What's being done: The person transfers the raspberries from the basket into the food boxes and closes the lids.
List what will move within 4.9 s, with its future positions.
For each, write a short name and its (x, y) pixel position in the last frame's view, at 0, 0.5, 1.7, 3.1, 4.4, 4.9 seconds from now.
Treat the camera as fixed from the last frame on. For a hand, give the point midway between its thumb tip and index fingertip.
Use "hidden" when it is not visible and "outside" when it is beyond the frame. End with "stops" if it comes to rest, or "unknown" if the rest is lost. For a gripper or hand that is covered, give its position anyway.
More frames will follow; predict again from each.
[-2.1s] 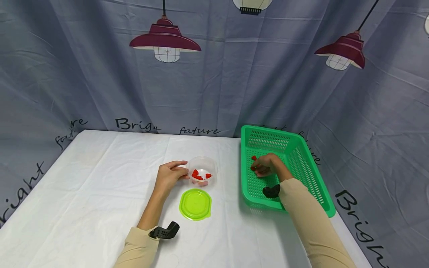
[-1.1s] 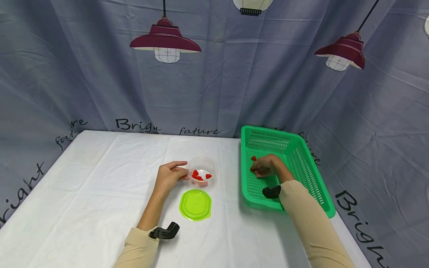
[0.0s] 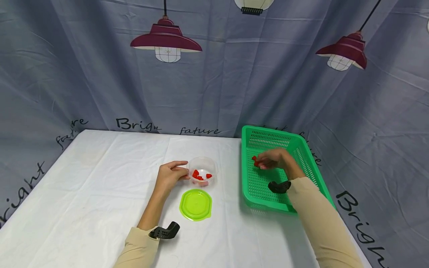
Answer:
small red raspberry: (256, 164) (253, 148) (213, 157) (202, 170) stops
right hand: (262, 161) (259, 146) (218, 156) (216, 163) (244, 137) (264, 139)

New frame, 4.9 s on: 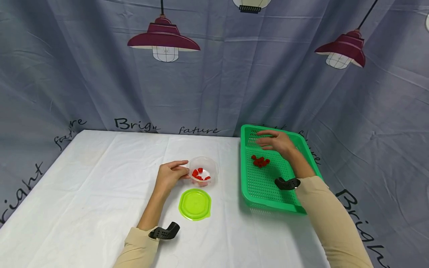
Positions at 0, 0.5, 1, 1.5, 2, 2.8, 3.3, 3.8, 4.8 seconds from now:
small red raspberry: (267, 161) (267, 161) (267, 161) (267, 161) (267, 161) (267, 162) (269, 160) (267, 156) (232, 144)
right hand: (263, 138) (274, 148) (277, 156) (275, 158) (273, 160) (273, 162) (275, 160) (272, 156) (237, 146)

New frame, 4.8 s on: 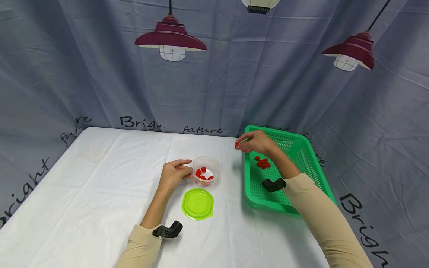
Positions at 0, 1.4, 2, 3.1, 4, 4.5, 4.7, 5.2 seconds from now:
small red raspberry: (237, 145) (203, 164) (204, 167) (203, 170) stops
right hand: (242, 146) (209, 165) (209, 165) (208, 167) (207, 166) (217, 152) (226, 145) (257, 140)

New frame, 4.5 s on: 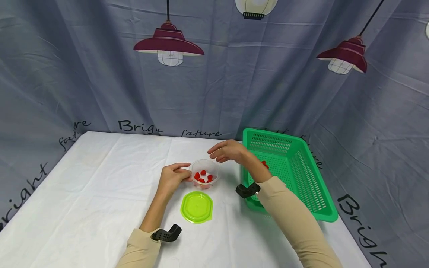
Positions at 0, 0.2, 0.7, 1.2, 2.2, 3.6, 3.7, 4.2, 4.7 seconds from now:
small red raspberry: (266, 167) (266, 167) (266, 167) (266, 167) (266, 167) (266, 167) (266, 167) (266, 162) (265, 155)
right hand: (215, 155) (224, 147) (254, 142) (267, 145) (274, 160) (271, 167) (271, 167) (273, 162) (272, 155)

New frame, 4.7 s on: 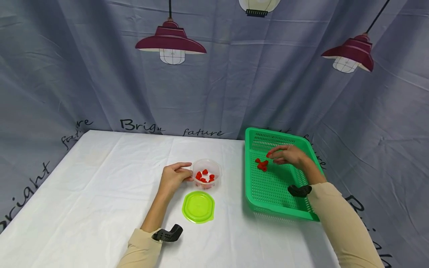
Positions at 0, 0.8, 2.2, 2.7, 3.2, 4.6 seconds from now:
small red raspberry: (268, 155) (250, 144) (209, 161) (210, 162) (209, 163) (208, 173)
right hand: (274, 155) (256, 144) (214, 160) (215, 162) (214, 163) (215, 159)

